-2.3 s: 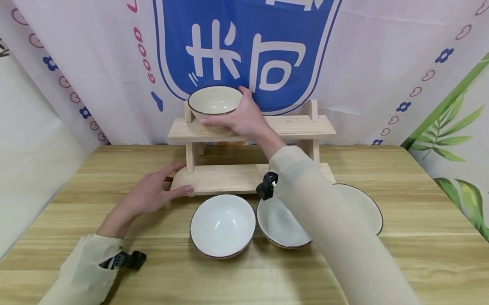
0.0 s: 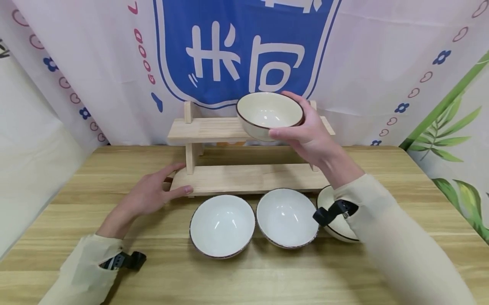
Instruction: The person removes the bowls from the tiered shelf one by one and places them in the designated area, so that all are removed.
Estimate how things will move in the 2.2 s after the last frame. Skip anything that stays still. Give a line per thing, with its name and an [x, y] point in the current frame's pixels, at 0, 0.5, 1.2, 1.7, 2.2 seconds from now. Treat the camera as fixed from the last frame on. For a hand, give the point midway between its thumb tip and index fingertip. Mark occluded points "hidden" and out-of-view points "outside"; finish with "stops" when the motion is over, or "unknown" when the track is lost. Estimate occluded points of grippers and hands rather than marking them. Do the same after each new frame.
cream bowl with brown rim: [270, 115] [295, 123] [341, 136] [372, 150] [392, 167]
right hand: [270, 113] [294, 119] [339, 133] [371, 147] [390, 168]

